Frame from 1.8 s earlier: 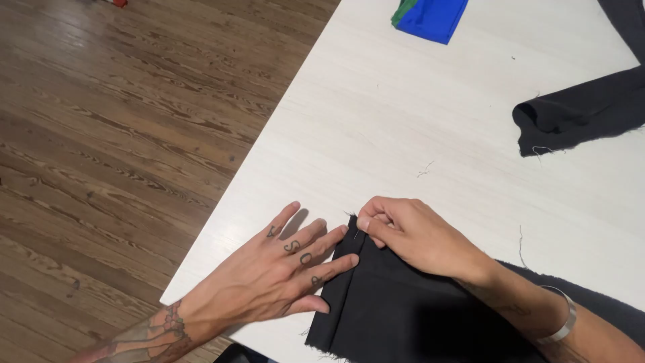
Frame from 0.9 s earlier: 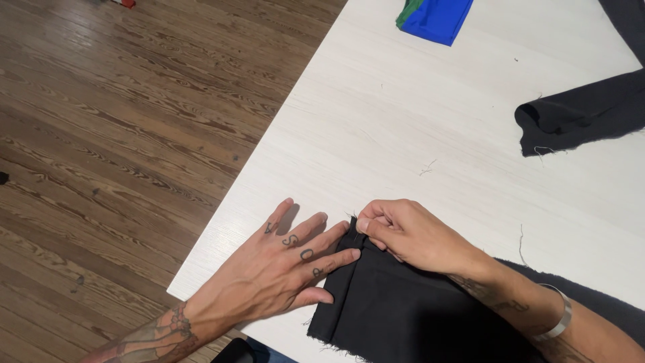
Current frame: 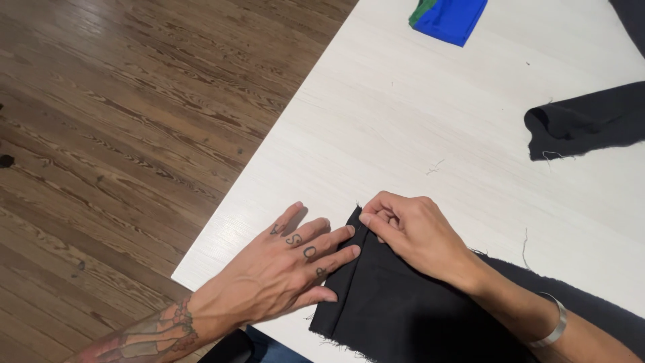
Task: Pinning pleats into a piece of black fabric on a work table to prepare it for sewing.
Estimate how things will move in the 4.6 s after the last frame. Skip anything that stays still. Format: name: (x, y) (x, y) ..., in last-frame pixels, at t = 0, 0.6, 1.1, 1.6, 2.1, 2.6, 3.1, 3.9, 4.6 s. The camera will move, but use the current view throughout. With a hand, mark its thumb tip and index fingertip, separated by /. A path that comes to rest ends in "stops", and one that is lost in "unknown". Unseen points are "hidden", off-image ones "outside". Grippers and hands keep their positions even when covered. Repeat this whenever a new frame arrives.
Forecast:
wide black fabric panel: (466, 318) (468, 328) (472, 337) (472, 333) (473, 330) (486, 336) (500, 334) (489, 333) (478, 323)
red-headed sewing pin: (366, 228) (366, 250) (362, 269) (368, 268) (375, 267) (382, 266) (382, 266) (368, 246) (360, 234)
left hand: (336, 300)/(355, 247) (341, 301)/(362, 254) (330, 282)/(360, 264) (333, 269)/(358, 258) (337, 269)/(357, 253) outside/(363, 324) (341, 347)/(376, 328) (335, 213)/(289, 209) (349, 216)/(333, 213)
right hand: (364, 217)/(365, 226) (363, 226)/(373, 248) (360, 238)/(366, 258) (362, 242)/(357, 250) (370, 254)/(359, 246) (358, 227)/(343, 206) (371, 190)/(359, 169) (413, 295)/(408, 270) (421, 292)/(409, 260)

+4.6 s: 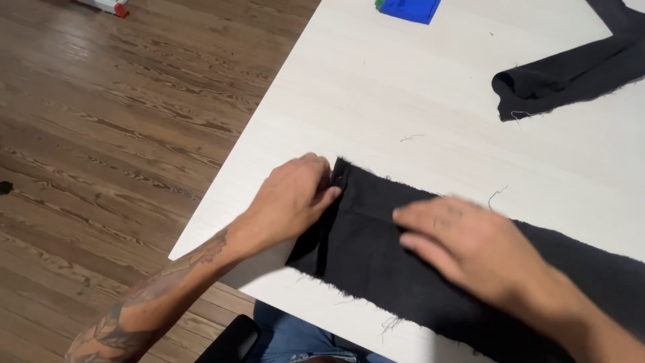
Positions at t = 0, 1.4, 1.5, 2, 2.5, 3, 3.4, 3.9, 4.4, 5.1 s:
wide black fabric panel: (464, 272) (508, 288) (505, 287) (508, 288) (510, 289) (513, 290) (510, 289) (515, 285) (518, 285) (521, 288)
red-headed sewing pin: (338, 185) (383, 184) (377, 176) (389, 175) (385, 180) (387, 185) (388, 189) (389, 193) (385, 194) (399, 193)
left hand: (336, 188)/(322, 187) (367, 201)/(360, 208) (365, 180)/(345, 193) (371, 180)/(367, 184) (372, 180)/(367, 176) (374, 187)/(369, 179) (373, 187)/(359, 170) (381, 192)/(361, 176) (380, 190)/(361, 172) (384, 185)/(373, 169)
right hand: (406, 245)/(393, 218) (402, 180)/(400, 172) (401, 192)/(396, 187) (407, 195)/(400, 192) (405, 195)/(406, 195) (407, 196)/(416, 197) (408, 195)/(411, 194) (407, 193)/(405, 188) (412, 184)/(405, 178) (422, 172)/(408, 173)

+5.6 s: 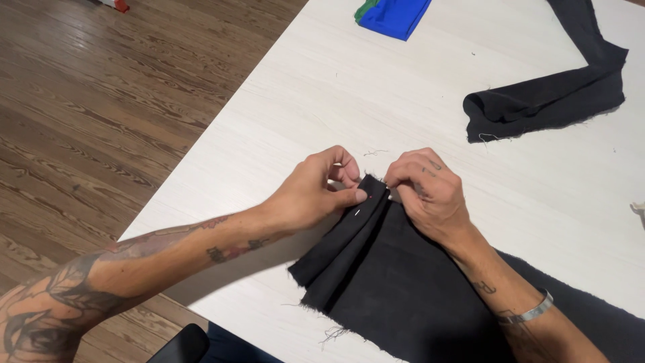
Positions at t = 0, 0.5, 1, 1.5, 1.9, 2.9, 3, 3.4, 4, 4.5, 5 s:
wide black fabric panel: (469, 313) (468, 313) (469, 312) (468, 314) (466, 314) (478, 326) (473, 328) (470, 331) (479, 327) (465, 309) (468, 308)
red-headed sewing pin: (362, 205) (351, 203) hidden hidden hidden (340, 205) (340, 205) (340, 205) (340, 205) (340, 205) (334, 198)
left hand: (359, 194)/(352, 178) (350, 193)/(343, 180) (342, 190)/(331, 171) (342, 194)/(333, 174) (343, 196)/(336, 176) (259, 273)/(279, 268) (271, 292)/(298, 256) (271, 250)/(284, 219) (321, 232)/(343, 224) (326, 197)/(316, 191) (332, 192)/(323, 199)
right hand: (392, 172)/(388, 188) (389, 189)/(379, 201) (382, 196)/(369, 204) (378, 196)/(366, 202) (377, 195)/(365, 201) (386, 203)/(360, 202) (392, 200)/(359, 199) (384, 198)/(350, 197) (386, 230)/(361, 214) (381, 247)/(355, 228) (386, 240)/(368, 220)

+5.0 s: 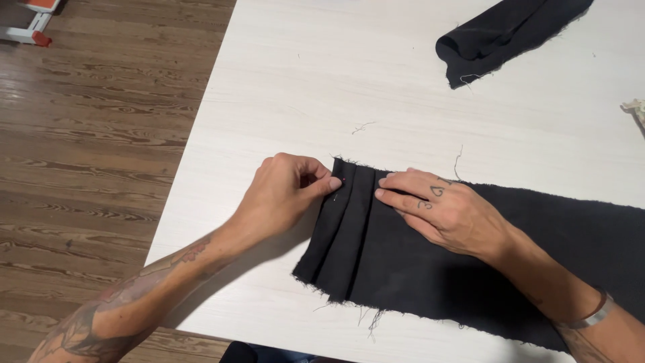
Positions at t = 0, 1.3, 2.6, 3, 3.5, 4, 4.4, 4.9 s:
wide black fabric panel: (496, 258) (492, 257) (480, 257) (480, 257) (483, 257) (487, 256) (499, 265) (499, 265)
red-headed sewing pin: (338, 191) (325, 183) hidden (325, 194) hidden hidden hidden hidden
left hand: (332, 183)/(325, 193) (316, 185)/(310, 190) (323, 188)/(313, 198) (324, 191)/(312, 202) (320, 265)/(336, 209) (317, 250)/(341, 200) (325, 258)/(347, 208) (316, 259)/(355, 215)
right hand: (398, 214)/(375, 199) (367, 225)/(355, 188) (373, 215)/(343, 195) (374, 215)/(345, 194) (375, 216)/(346, 197) (375, 216)/(345, 198) (374, 217)/(345, 196) outside

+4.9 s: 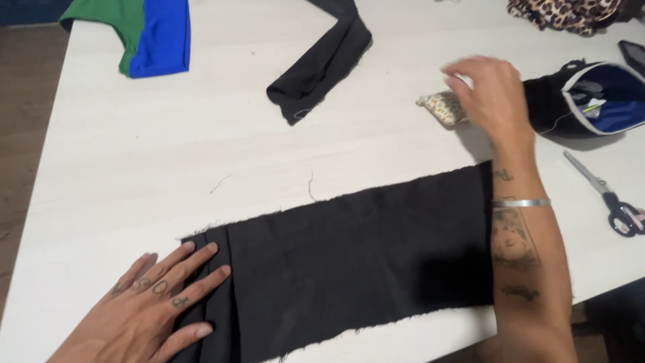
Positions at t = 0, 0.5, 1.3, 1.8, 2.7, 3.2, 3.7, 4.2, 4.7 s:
wide black fabric panel: (368, 257) (368, 257) (368, 257) (368, 257) (368, 257) (359, 258) (356, 262) (355, 263) (352, 265)
white-headed sewing pin: hidden (457, 99) (447, 99) (385, 138) (223, 240) (221, 246) (225, 250) (222, 259) hidden
left hand: (210, 328)/(228, 268) (211, 326)/(229, 268) (212, 324)/(229, 266) (228, 325)/(241, 268) (219, 325)/(229, 268) stops
right hand: (445, 77)/(438, 70) (464, 95)/(460, 94) (455, 90)/(454, 94) (445, 86)/(437, 84) (220, 228)/(229, 234) (220, 237)/(230, 251) (215, 242)/(235, 254) (213, 250)/(239, 259) (225, 272)/(209, 257)

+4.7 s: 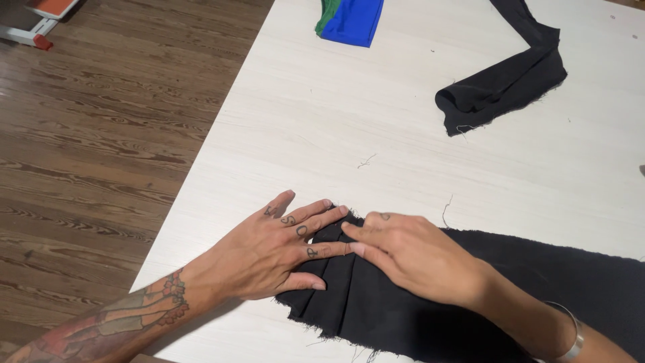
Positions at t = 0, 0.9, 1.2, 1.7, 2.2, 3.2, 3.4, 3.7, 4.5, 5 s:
wide black fabric panel: (479, 305) (482, 311) (482, 311) (468, 309) (463, 309) (467, 306) (470, 307) (467, 306) (480, 308) (484, 310)
red-headed sewing pin: hidden (330, 231) (330, 231) (321, 220) (313, 210) (344, 216) (350, 217) hidden hidden hidden
white-headed sewing pin: hidden hidden (347, 238) (337, 236) (332, 221) (359, 228) (365, 230) (345, 225) (367, 228) (377, 235)
left hand: (325, 288)/(351, 242) (322, 331)/(350, 264) (326, 316)/(340, 254) (331, 226)/(319, 218) (334, 222)/(313, 198) (358, 215)/(342, 192) (362, 224)/(347, 203) (342, 222)/(327, 200) (362, 222)/(358, 207) (374, 227)/(354, 205)
right hand: (357, 248)/(339, 226) (369, 300)/(351, 222) (382, 288)/(371, 211) (388, 321)/(371, 259) (392, 339)/(373, 269) (364, 340)/(350, 281) (363, 344)/(342, 293) (377, 273)/(374, 259) (421, 215)/(420, 205) (410, 235)/(403, 235)

